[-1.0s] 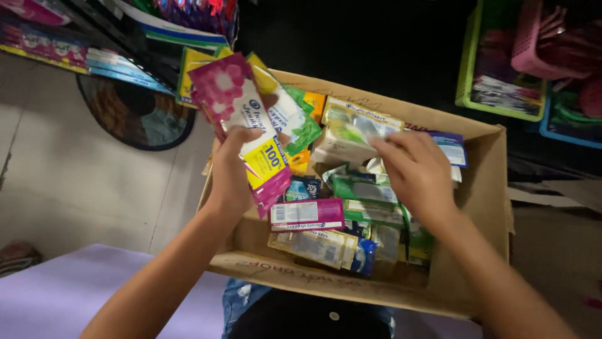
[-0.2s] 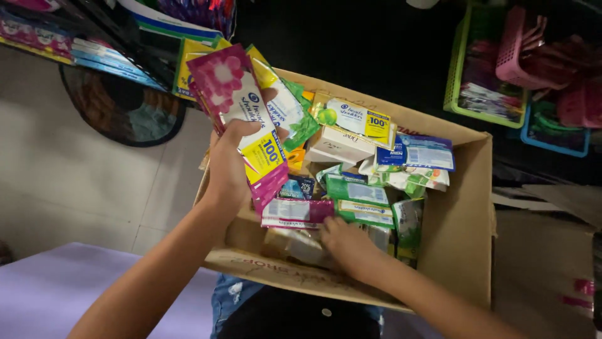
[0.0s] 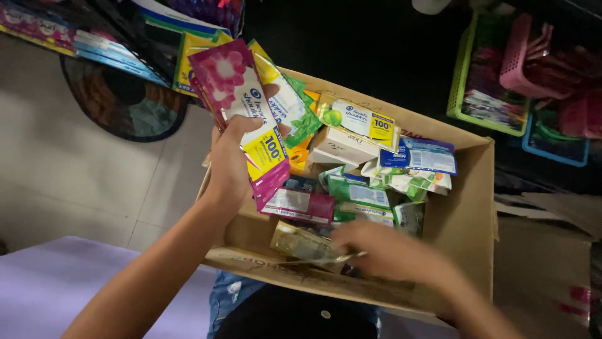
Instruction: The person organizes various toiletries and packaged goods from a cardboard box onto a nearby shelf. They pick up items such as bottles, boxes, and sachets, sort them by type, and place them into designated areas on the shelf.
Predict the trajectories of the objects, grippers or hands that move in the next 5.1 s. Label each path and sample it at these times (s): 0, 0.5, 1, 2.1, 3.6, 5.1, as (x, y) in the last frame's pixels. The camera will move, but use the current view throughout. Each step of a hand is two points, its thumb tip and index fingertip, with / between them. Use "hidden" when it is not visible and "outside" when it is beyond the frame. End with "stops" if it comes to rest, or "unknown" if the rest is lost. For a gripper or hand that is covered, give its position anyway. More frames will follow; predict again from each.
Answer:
yellow apple shampoo sachet: (322, 260) (358, 113) (357, 119) (353, 121) hidden hidden
yellow apple shampoo sachet: (307, 244) (307, 244) (307, 244) (329, 195) (355, 115) (355, 115)
blue and yellow shampoo sachet: (355, 259) (355, 259) (355, 259) (355, 259) (403, 199) (426, 150)
left hand: (255, 123)/(264, 94) (247, 119)/(256, 100) (249, 121)/(258, 101) (248, 120)/(259, 91) (247, 124)/(255, 111) (248, 122)/(257, 104)
right hand: (356, 260)/(343, 248) (389, 154)/(378, 139) (376, 152)/(363, 126) (360, 214)/(346, 205) (427, 204)/(414, 196) (347, 231)/(344, 204)

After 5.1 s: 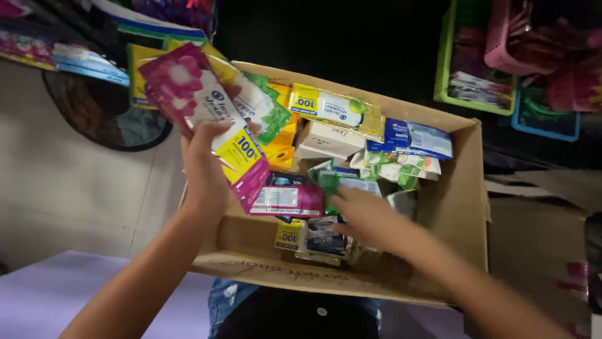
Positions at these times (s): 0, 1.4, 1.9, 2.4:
bunch of pink, green and yellow shampoo sachets: (216, 121) (242, 123) (256, 129) (258, 126)
pink shampoo sachet: (286, 201) (379, 132) (267, 163) (264, 158)
left hand: (223, 126)/(232, 107) (250, 115)/(260, 102) (274, 134)/(286, 122) (272, 127)/(282, 115)
right hand: (336, 228)/(332, 201) (362, 156)/(371, 123) (316, 185)/(312, 172) (319, 232)/(316, 216)

